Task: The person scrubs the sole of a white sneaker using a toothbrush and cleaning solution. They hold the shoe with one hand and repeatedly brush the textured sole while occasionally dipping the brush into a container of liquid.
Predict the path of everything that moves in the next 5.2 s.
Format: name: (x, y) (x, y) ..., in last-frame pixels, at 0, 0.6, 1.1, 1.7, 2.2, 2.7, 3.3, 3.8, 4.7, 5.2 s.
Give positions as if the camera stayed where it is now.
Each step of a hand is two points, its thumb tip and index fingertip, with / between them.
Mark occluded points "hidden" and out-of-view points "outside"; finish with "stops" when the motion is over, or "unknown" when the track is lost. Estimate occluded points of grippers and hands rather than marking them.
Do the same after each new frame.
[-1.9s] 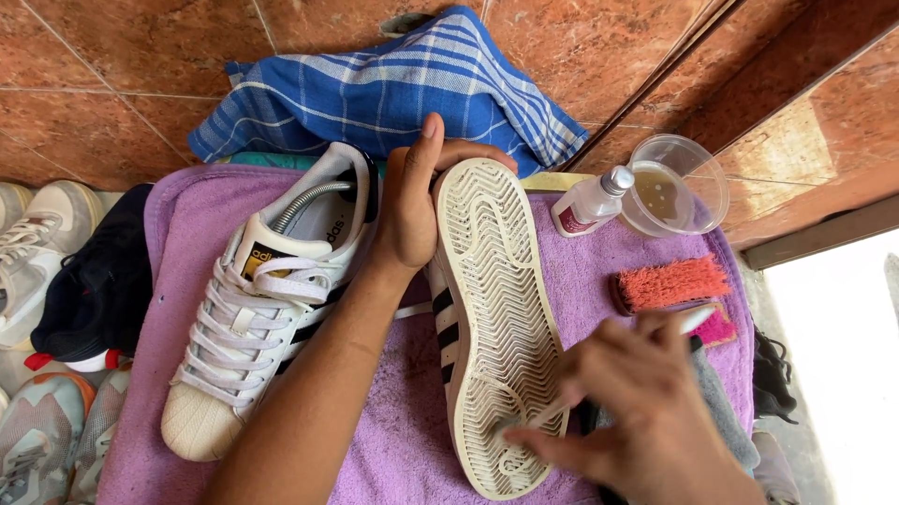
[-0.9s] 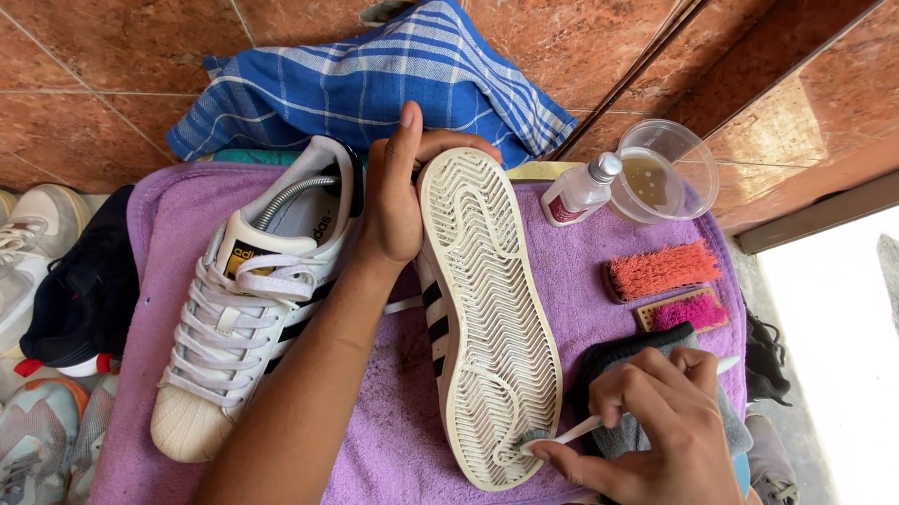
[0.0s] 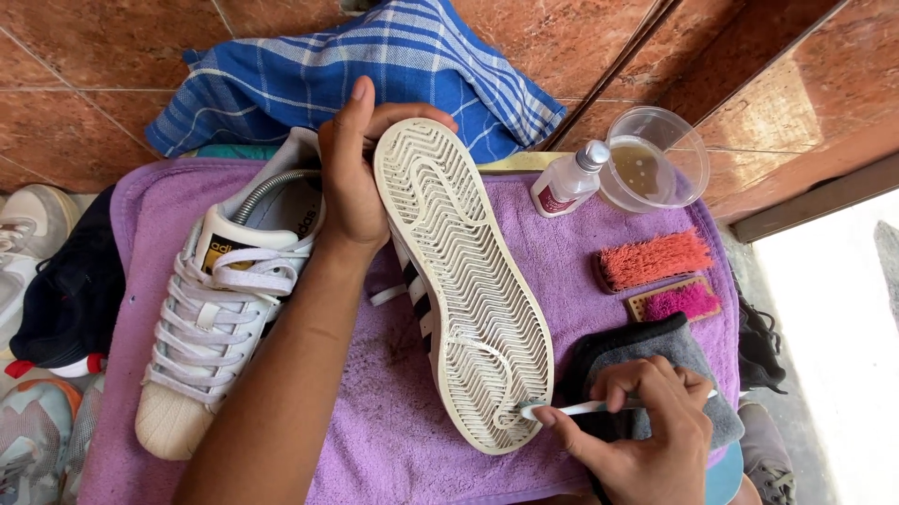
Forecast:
white toothbrush: (615, 404) (592, 421) (599, 419) (604, 416) (586, 419) (617, 416) (623, 412) (615, 419) (623, 405) (615, 415)
right hand: (537, 409)/(609, 415) (512, 431)/(576, 430) (516, 425)/(582, 430) (527, 420)/(600, 429) (507, 429)/(574, 428) (539, 426)/(607, 422) (542, 425)/(616, 426) (540, 430)/(606, 431) (549, 413)/(607, 409) (537, 430)/(606, 430)

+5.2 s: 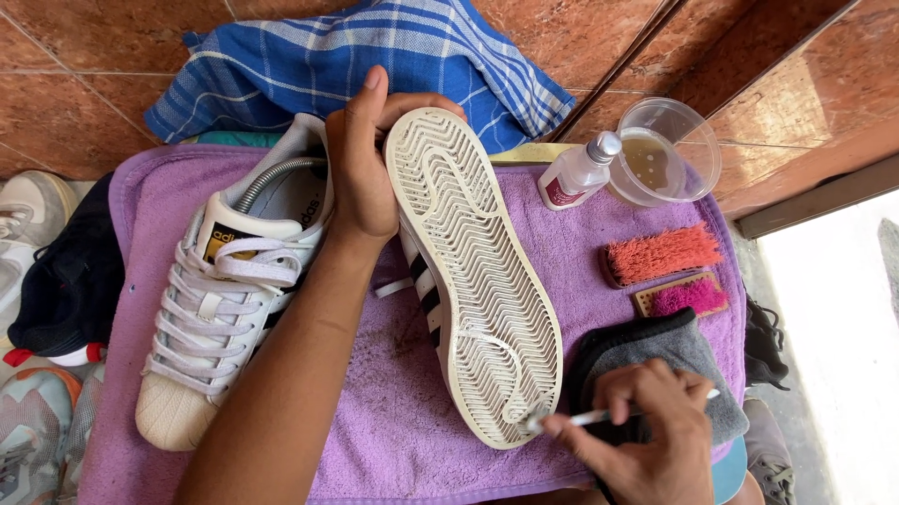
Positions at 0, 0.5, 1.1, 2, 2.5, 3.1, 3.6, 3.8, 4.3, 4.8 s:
white toothbrush: (621, 411) (608, 418) (608, 414) (601, 417) (604, 413) (607, 388) (609, 364) (580, 370) (608, 336) (586, 335)
right hand: (541, 425)/(611, 426) (525, 439)/(600, 443) (524, 426)/(608, 442) (517, 435)/(593, 448) (517, 422)/(598, 445) (516, 411)/(597, 420) (517, 416)/(591, 403) (487, 425)/(561, 409) (513, 374)/(589, 366) (503, 381)/(554, 360)

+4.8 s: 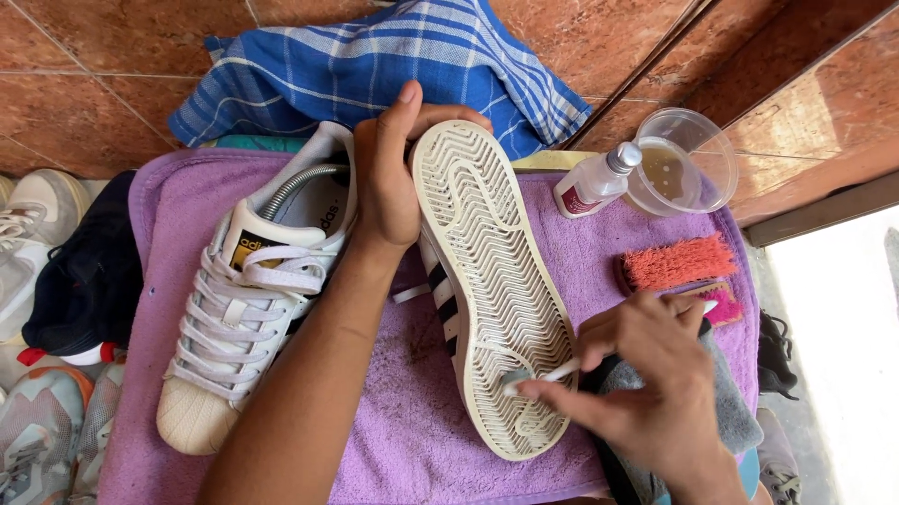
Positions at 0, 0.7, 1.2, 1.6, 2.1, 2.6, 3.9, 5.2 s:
white toothbrush: (608, 351) (626, 261) (591, 276) (593, 281) (624, 274) (626, 292) (600, 256) (597, 199)
right hand: (524, 394)/(576, 375) (538, 292)/(579, 281) (501, 347)/(541, 320) (505, 339)/(545, 319) (524, 318)/(570, 306) (536, 338)/(578, 327) (523, 281)/(560, 273) (521, 248)/(561, 229)

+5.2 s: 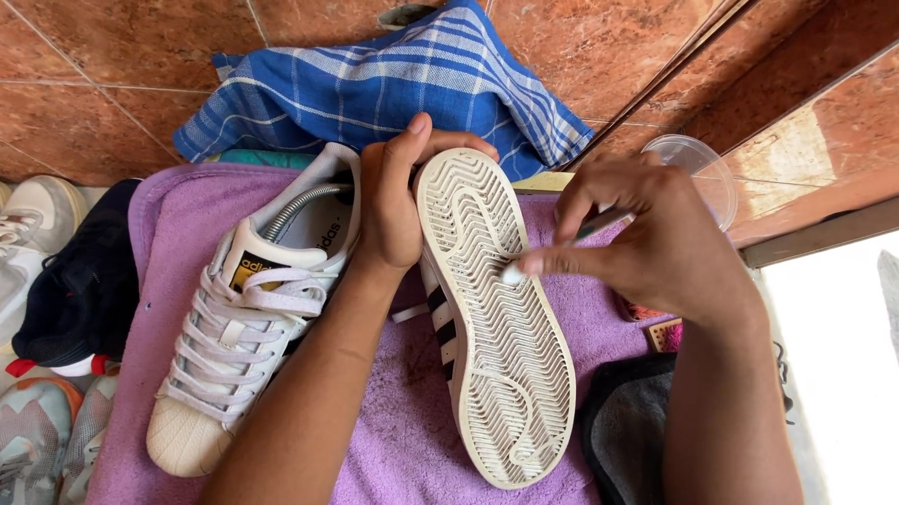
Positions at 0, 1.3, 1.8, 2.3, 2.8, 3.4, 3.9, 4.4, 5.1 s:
white sneaker with black stripes and herringbone sole: (493, 317) (495, 318) (496, 318) (493, 318) (496, 318) (500, 321) (515, 327) (507, 327) (501, 327)
white toothbrush: (597, 224) (579, 214) (584, 257) (593, 253) (605, 259) (603, 236) (613, 235) (598, 228) (607, 221)
left hand: (420, 118)/(491, 156) (426, 119)/(497, 159) (425, 119)/(496, 156) (421, 116)/(495, 157) (429, 119)/(497, 151) (457, 142)/(491, 153) (470, 122)/(523, 132) (407, 67)/(520, 121) (377, 48)/(514, 115)
right hand: (521, 270)/(561, 253) (488, 228)/(536, 222) (501, 307)/(538, 285) (502, 306)/(541, 287) (518, 303)/(579, 257) (506, 287)/(576, 237) (507, 283)/(575, 237) (504, 288)/(572, 210) (511, 279)/(595, 199)

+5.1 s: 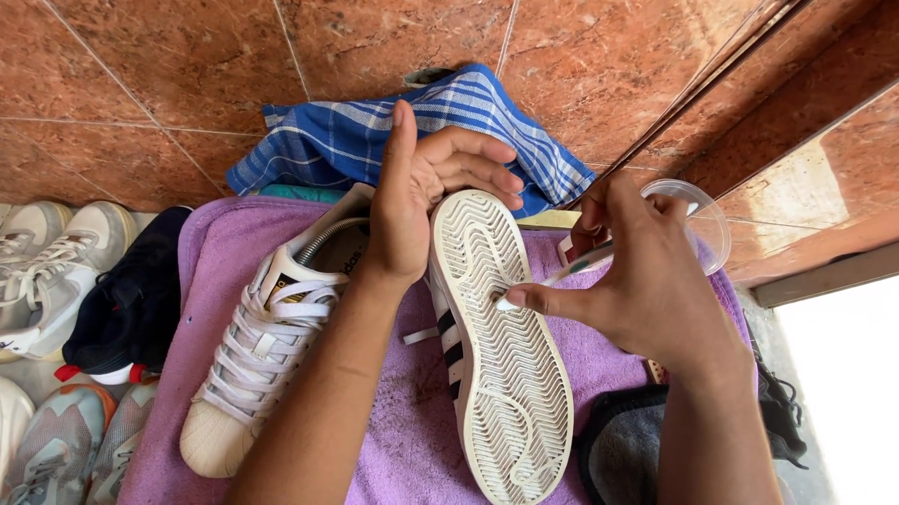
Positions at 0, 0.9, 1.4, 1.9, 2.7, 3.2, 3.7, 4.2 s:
white toothbrush: (596, 255) (560, 287) (581, 268) (571, 298) (606, 269) (590, 278) (597, 296) (588, 301)
right hand: (509, 305)/(585, 235) (478, 356)/(538, 274) (489, 326)/(570, 250) (491, 367)/(554, 293) (523, 327)/(582, 250) (507, 338)/(563, 263) (505, 372)/(571, 296) (502, 379)/(566, 300)

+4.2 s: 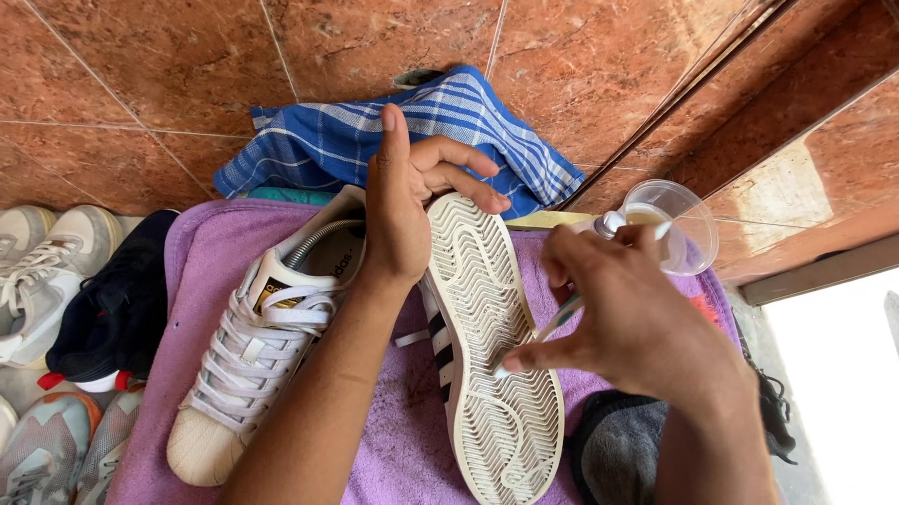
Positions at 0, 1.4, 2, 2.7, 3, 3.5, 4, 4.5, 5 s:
white toothbrush: (580, 300) (588, 295) (569, 309) (591, 285) (588, 268) (579, 278) (578, 278) (576, 266) (559, 275)
right hand: (495, 380)/(558, 300) (500, 362)/(564, 284) (487, 382)/(546, 305) (505, 347)/(569, 263) (507, 323)/(566, 252) (502, 339)/(555, 259) (501, 337)/(554, 260) (487, 311)/(565, 243) (472, 321)/(547, 257)

